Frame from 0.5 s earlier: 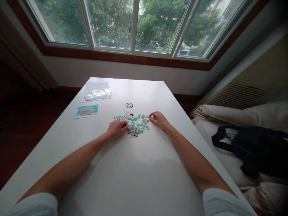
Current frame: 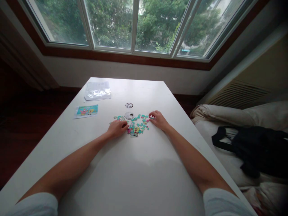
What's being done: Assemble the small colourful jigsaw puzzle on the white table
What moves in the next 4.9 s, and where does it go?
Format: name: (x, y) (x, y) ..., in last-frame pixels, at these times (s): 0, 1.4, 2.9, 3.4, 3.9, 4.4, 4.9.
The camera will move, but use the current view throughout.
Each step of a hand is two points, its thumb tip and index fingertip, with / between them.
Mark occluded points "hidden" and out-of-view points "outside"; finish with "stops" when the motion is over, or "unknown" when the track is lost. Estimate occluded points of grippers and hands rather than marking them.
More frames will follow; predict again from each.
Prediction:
small turquoise jigsaw piece: (152, 117) (143, 119) (136, 127) (135, 126) hidden hidden hidden
left hand: (128, 126)/(125, 128) (127, 123)/(124, 127) (130, 128)/(129, 131) (133, 129)/(131, 131) stops
right hand: (150, 119)/(149, 117) (142, 120)/(144, 120) (138, 128)/(137, 130) (137, 128)/(138, 129) stops

